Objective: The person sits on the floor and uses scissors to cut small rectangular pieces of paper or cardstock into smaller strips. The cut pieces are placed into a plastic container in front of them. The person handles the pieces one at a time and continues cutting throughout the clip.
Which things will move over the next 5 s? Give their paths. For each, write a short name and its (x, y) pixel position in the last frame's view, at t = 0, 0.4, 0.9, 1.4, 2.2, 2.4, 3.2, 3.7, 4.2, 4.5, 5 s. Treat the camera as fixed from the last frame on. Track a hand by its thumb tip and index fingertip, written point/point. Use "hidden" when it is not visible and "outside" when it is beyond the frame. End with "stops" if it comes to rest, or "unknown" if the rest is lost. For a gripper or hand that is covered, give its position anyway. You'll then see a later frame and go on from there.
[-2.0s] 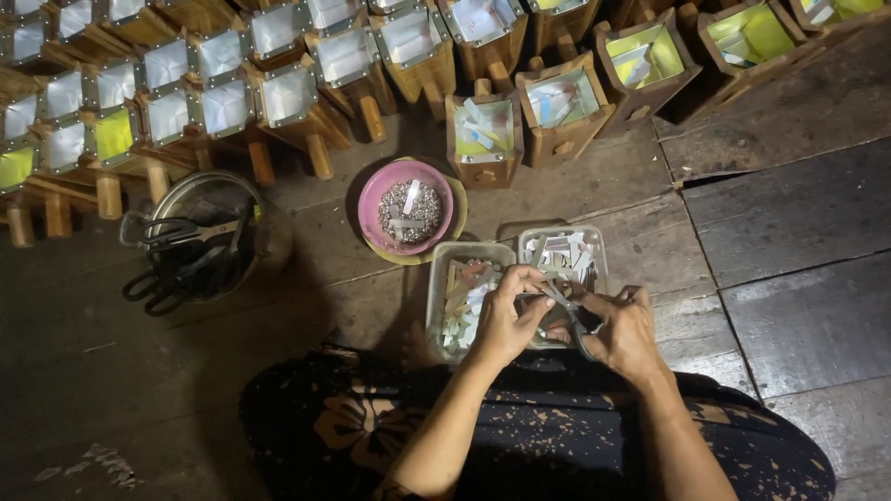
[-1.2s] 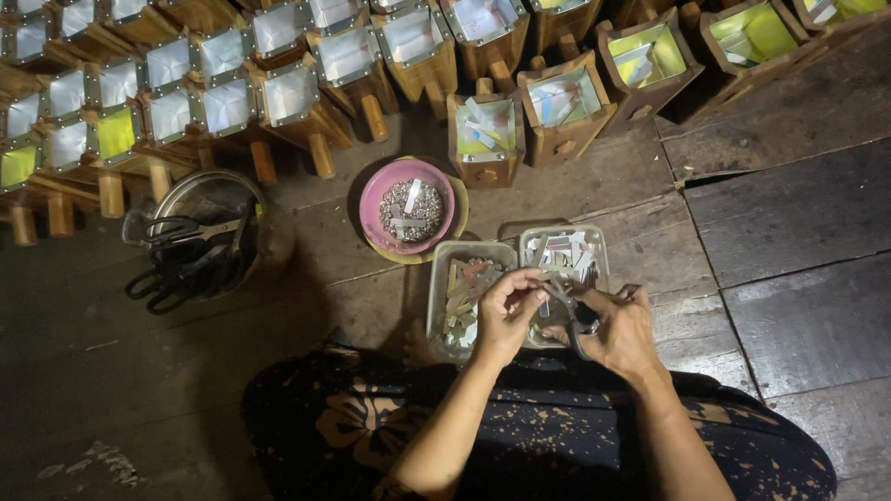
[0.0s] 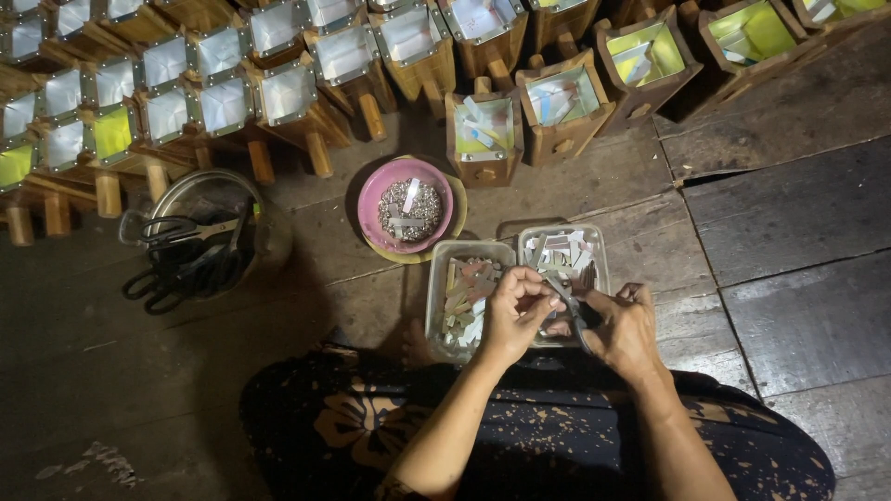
black-handled scissors: (571, 305) (575, 304) (567, 306) (568, 306) (608, 292) (606, 296) (608, 297) (609, 306) (596, 304) (566, 305) (565, 306)
small paper strip: (550, 294) (548, 276) (545, 290) (545, 291) hidden hidden hidden hidden hidden hidden hidden
small white paper strip: hidden hidden hidden hidden hidden hidden (561, 295) (563, 294) (554, 287) (548, 278) (547, 290)
left hand: (558, 300)/(542, 281) (556, 297)/(539, 273) (552, 306)/(541, 280) (553, 306)/(541, 282) (551, 299)/(558, 287) (565, 315)/(561, 307) (554, 296)/(560, 281) (561, 292)/(557, 270) (553, 294)/(552, 280) (547, 293)/(537, 270) (553, 299)/(536, 282)
right hand: (578, 342)/(581, 316) (571, 334)/(578, 307) (581, 339)/(574, 307) (584, 339)/(574, 305) (593, 304)/(609, 279) (593, 307)/(609, 283) (579, 307)/(592, 289) (579, 317)/(593, 284) (565, 322)/(578, 296) (575, 340)/(575, 309) (574, 343)/(578, 309)

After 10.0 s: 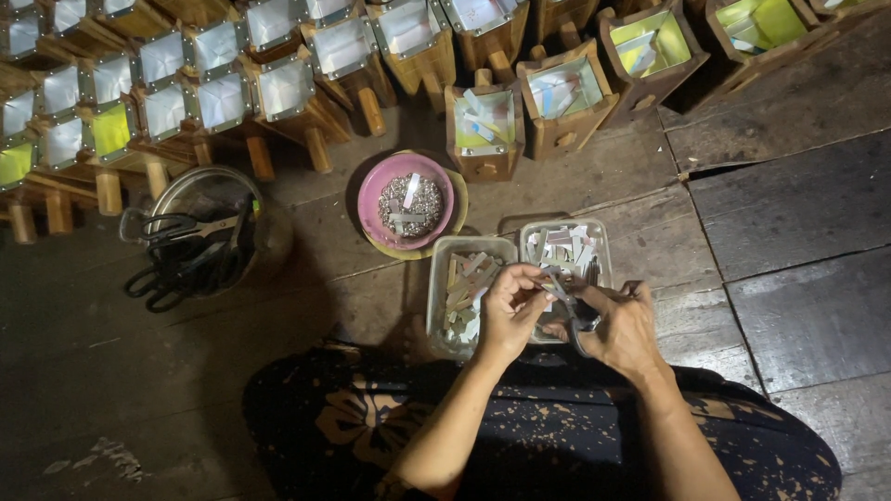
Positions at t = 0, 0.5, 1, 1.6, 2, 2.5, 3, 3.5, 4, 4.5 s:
black-handled scissors: (567, 299) (567, 300) (567, 300) (574, 298) (568, 300) (566, 303) (567, 303) (575, 302) (618, 289) (617, 289)
left hand: (551, 295)/(537, 272) (552, 298)/(534, 281) (552, 299)/(534, 283) (553, 295)/(533, 280) (554, 297)/(540, 275) (551, 301)/(539, 280) (552, 304)/(538, 281) (553, 298)/(537, 280) (559, 298)/(561, 290) (544, 308)/(572, 279)
right hand: (576, 332)/(578, 305) (580, 337)/(576, 306) (582, 339)/(575, 305) (582, 333)/(580, 304) (576, 336)/(579, 306) (583, 337)/(577, 303) (585, 335)/(576, 300) (585, 330)/(583, 307) (585, 299)/(606, 283) (586, 302)/(606, 278)

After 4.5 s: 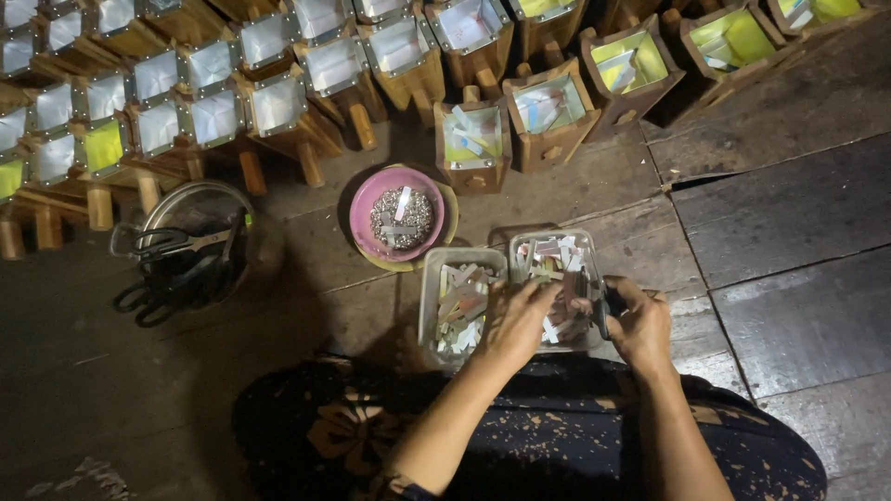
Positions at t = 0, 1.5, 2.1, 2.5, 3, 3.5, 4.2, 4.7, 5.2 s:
black-handled scissors: (601, 299) (557, 311) (559, 311) (567, 306) (559, 311) (556, 309) (556, 311) (566, 311) (553, 311)
left hand: (532, 319)/(558, 289) (552, 312)/(547, 312) (548, 312)/(544, 306) (540, 306)/(534, 280) (535, 301)/(529, 281) (538, 305)/(529, 287) (537, 302)/(528, 289) (527, 291)/(517, 282) (537, 306)/(528, 283)
right hand: (572, 311)/(591, 288) (562, 337)/(566, 311) (569, 342)/(574, 327) (560, 342)/(571, 306) (568, 347)/(568, 318) (568, 348)/(565, 318) (568, 351)/(563, 321) (553, 342)/(562, 315) (565, 346)/(565, 318)

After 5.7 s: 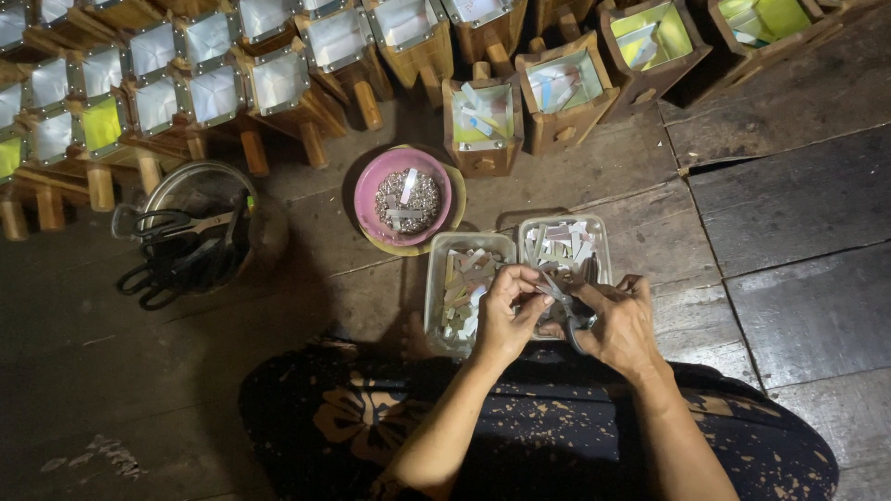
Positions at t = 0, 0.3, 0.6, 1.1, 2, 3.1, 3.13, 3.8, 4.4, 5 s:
black-handled scissors: (564, 299) (564, 299) (565, 297) (569, 298) (564, 301) (563, 301) (563, 301) (576, 302) (615, 291) (619, 303)
left hand: (549, 298)/(534, 277) (553, 301)/(536, 281) (550, 294)/(531, 275) (553, 293)/(533, 274) (544, 298)/(534, 277) (546, 300)/(534, 283) (546, 300)/(535, 283) (536, 295)/(528, 283) (556, 309)/(554, 300) (542, 314)/(559, 288)
right hand: (577, 335)/(572, 300) (581, 335)/(573, 303) (579, 337)/(572, 303) (573, 334)/(575, 304) (580, 339)/(575, 306) (579, 343)/(571, 307) (579, 342)/(571, 307) (578, 319)/(582, 303) (583, 296)/(605, 277) (586, 310)/(608, 292)

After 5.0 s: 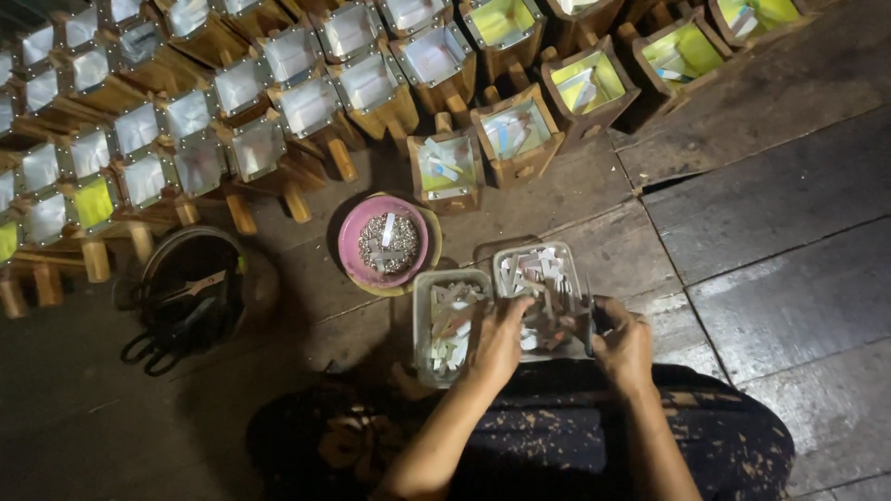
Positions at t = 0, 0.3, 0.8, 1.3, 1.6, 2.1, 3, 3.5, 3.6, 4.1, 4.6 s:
black-handled scissors: (588, 320) (577, 349) (578, 352) (561, 360) (565, 363) (563, 364) (566, 363) (564, 362) (565, 362) (574, 359) (566, 362)
left hand: (520, 336)/(533, 309) (529, 330)/(547, 311) (547, 352)/(545, 339) (553, 361)/(553, 347) (554, 361)/(559, 355) (553, 355)/(557, 351) (554, 357)/(555, 350) (553, 357)/(553, 351) (553, 356)/(551, 350) (550, 353)/(548, 340) (544, 354)/(544, 336)
right hand: (558, 330)/(577, 310) (554, 350)/(574, 322) (544, 366)/(563, 340) (557, 388)/(571, 362) (560, 392)/(575, 363) (561, 394)/(570, 361) (561, 389)/(573, 361) (557, 389)/(571, 360) (558, 393)/(573, 362) (554, 387)/(574, 360) (561, 394)/(572, 360)

